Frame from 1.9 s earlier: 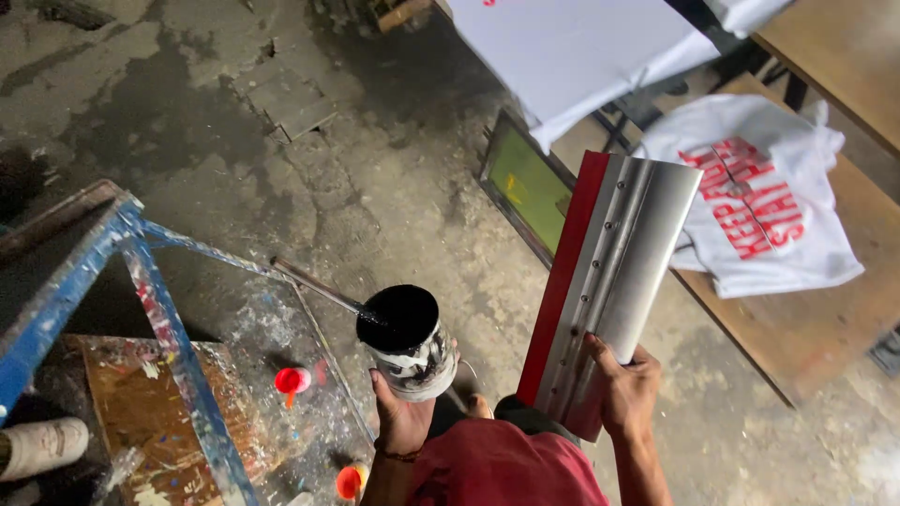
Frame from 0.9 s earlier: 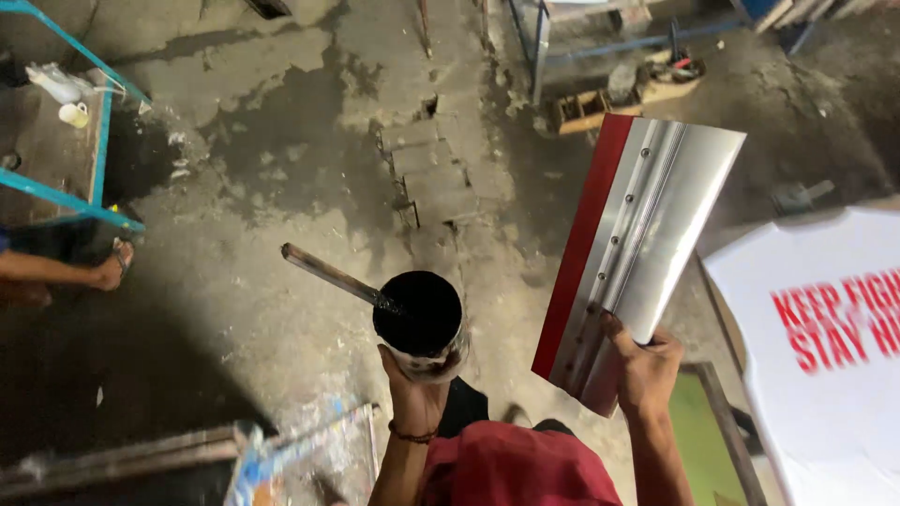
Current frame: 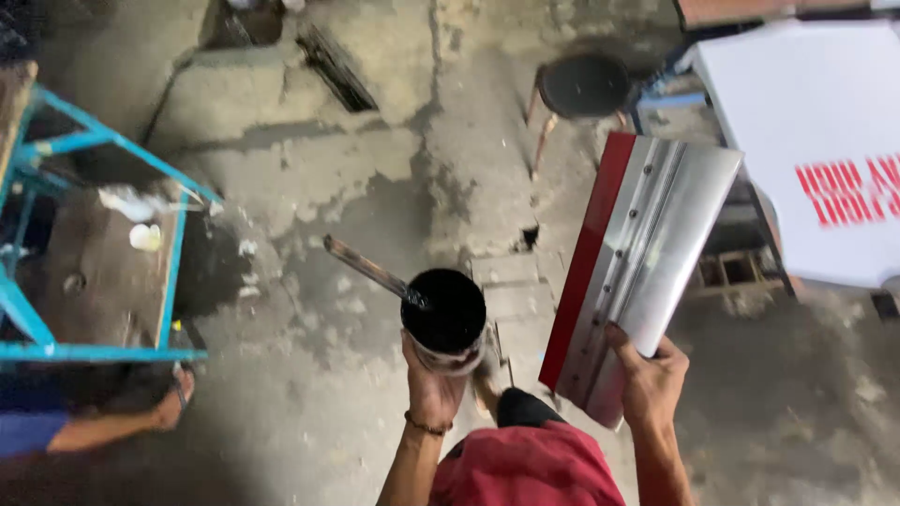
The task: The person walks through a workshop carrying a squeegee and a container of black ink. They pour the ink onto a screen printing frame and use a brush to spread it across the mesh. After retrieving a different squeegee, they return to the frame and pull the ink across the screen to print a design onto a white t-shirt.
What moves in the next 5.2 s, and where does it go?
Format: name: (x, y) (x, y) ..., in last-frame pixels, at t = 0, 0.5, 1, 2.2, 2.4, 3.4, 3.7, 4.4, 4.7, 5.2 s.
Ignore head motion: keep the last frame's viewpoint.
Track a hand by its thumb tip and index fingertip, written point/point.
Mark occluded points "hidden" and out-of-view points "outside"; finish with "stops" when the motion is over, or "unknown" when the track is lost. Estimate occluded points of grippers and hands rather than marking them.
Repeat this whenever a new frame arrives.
large aluminum squeegee with red blade: (640, 278) (515, 59) outside outside outside outside outside outside outside outside
container of black ink: (444, 320) (368, 108) outside outside outside outside outside outside outside outside
flat ink-stained spreading stick: (374, 270) (299, 68) outside outside outside outside outside outside outside outside
left hand: (406, 338)/(439, 310) (343, 122)/(379, 114) outside outside outside outside outside outside outside outside
right hand: (610, 333)/(625, 355) (496, 103)/(506, 115) outside outside outside outside outside outside outside outside

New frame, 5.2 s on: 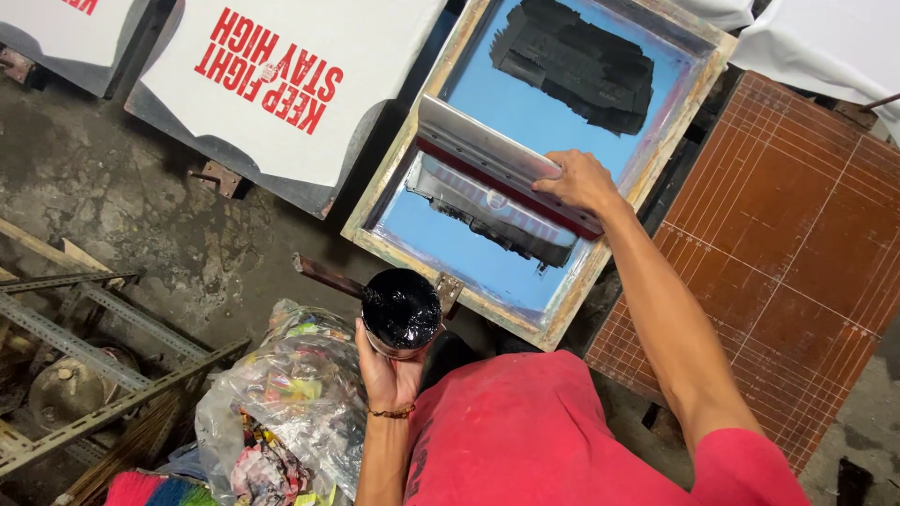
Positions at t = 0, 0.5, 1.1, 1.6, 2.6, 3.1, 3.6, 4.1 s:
large aluminum squeegee with red blade: (506, 164) (521, 126) (503, 168) (505, 170) (502, 165) (544, 153) (559, 184) (579, 204)
container of black ink: (401, 313) (400, 314) (407, 307) (404, 309) (388, 288) (385, 281) (391, 277) (383, 278)
flat ink-stained spreading stick: (332, 277) (331, 280) (340, 268) (336, 268) (335, 234) (332, 226) (340, 222) (331, 222)
left hand: (358, 313)/(390, 297) (358, 314)/(391, 298) (363, 308)/(396, 293) (363, 307)/(396, 291) (344, 277)/(382, 269) (342, 269)/(381, 261) (348, 262)/(387, 256) (342, 266)/(380, 258)
right hand: (537, 190)/(541, 179) (558, 165)/(561, 146) (536, 197)/(538, 183) (536, 197)/(537, 183) (536, 192)/(538, 178) (547, 189)/(559, 190) (566, 207)/(573, 216) (592, 230)/(593, 240)

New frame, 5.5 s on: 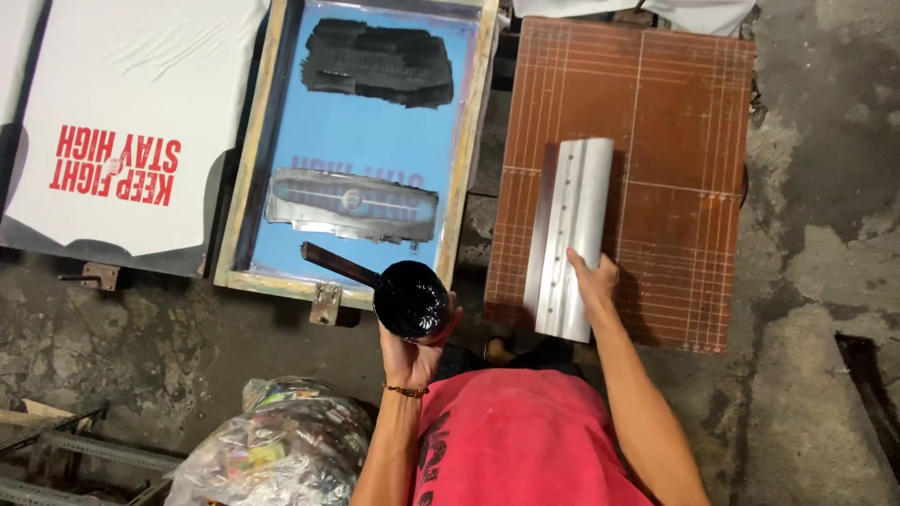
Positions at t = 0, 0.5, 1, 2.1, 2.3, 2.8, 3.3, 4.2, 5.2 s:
container of black ink: (412, 301) (427, 302) (421, 321) (327, 301) (339, 304) (339, 308) (341, 295) (345, 275) (317, 277)
flat ink-stained spreading stick: (343, 266) (364, 264) (390, 262) (301, 302) (314, 315) (382, 292) (383, 281) (384, 242) (310, 157)
left hand: (381, 296)/(421, 287) (396, 295)/(429, 286) (375, 297)/(409, 292) (278, 299)/(303, 277) (287, 300)/(309, 279) (284, 298)/(304, 274) (284, 288)/(304, 261) (303, 276)/(342, 264) (272, 277)/(313, 267)
right hand: (565, 250)/(578, 258) (569, 270)/(601, 252) (359, 288)/(343, 206) (333, 293)/(346, 305) (333, 306)/(358, 309) (388, 296)/(419, 291) (405, 275)/(432, 280) (419, 223)/(445, 239) (342, 165)/(362, 165)

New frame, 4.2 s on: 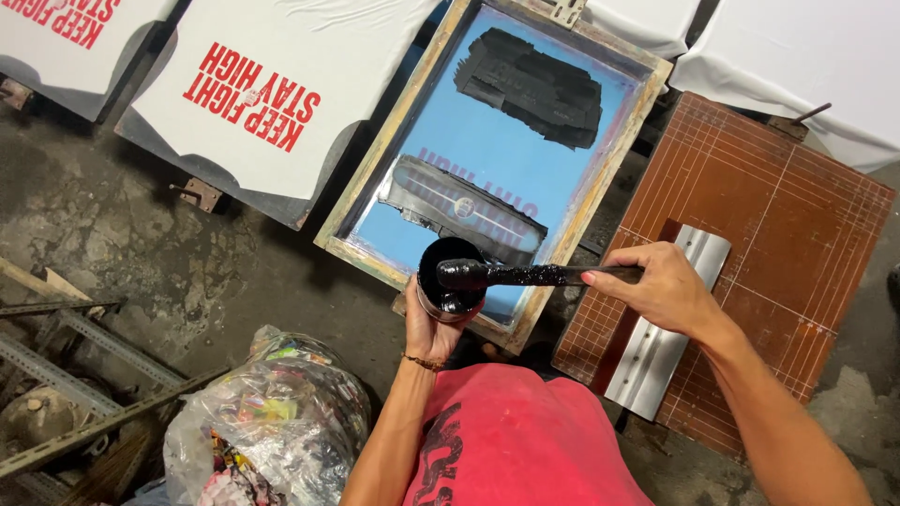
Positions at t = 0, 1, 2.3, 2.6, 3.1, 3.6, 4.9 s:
container of black ink: (451, 278) (417, 267) (394, 280) (403, 280) (414, 264) (419, 259) (436, 263)
flat ink-stained spreading stick: (539, 274) (461, 157) (448, 173) (454, 175) (484, 193) (512, 209) (547, 234)
left hand: (415, 266)/(450, 266) (377, 254)/(412, 256) (354, 267)/(393, 267) (363, 267)/(400, 267) (379, 248)/(417, 251) (390, 243)/(420, 247) (407, 247)/(435, 256)
right hand: (585, 272)/(603, 294) (492, 177)/(507, 181) (478, 186)/(490, 192) (492, 195)/(504, 199) (517, 213)/(526, 214) (543, 230)/(551, 232) (584, 262)/(590, 263)

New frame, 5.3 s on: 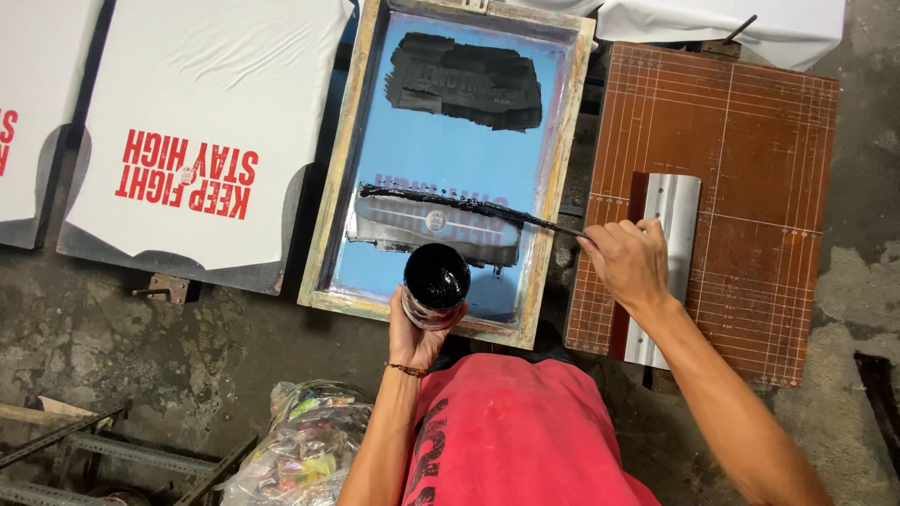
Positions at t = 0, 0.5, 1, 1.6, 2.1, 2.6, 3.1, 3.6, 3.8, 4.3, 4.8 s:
container of black ink: (435, 284) (449, 280) (443, 291) (433, 284) (441, 264) (423, 273) (424, 283) (435, 284) (437, 286) (434, 286) (413, 296)
flat ink-stained spreading stick: (539, 224) (545, 244) (504, 297) (513, 281) (524, 255) (533, 211) (530, 218) (535, 218) (532, 220) (519, 216) (454, 200)
left hand: (400, 279)/(432, 278) (415, 277)/(443, 264) (393, 273)/(408, 256) (389, 271)/(408, 253) (406, 260)/(436, 252) (388, 272)/(418, 268) (388, 281)/(418, 277) (401, 277)/(431, 273) (403, 277)/(432, 273) (398, 281)/(429, 276) (375, 293)/(409, 286)
right hand: (582, 240)/(589, 239) (600, 260)/(616, 253) (513, 305)/(530, 309) (553, 278)/(570, 292) (573, 247)/(589, 268) (573, 220)/(585, 226) (571, 232)/(581, 230) (580, 237)/(593, 237) (577, 237)/(587, 239) (567, 237)/(577, 236) (492, 211)/(505, 212)

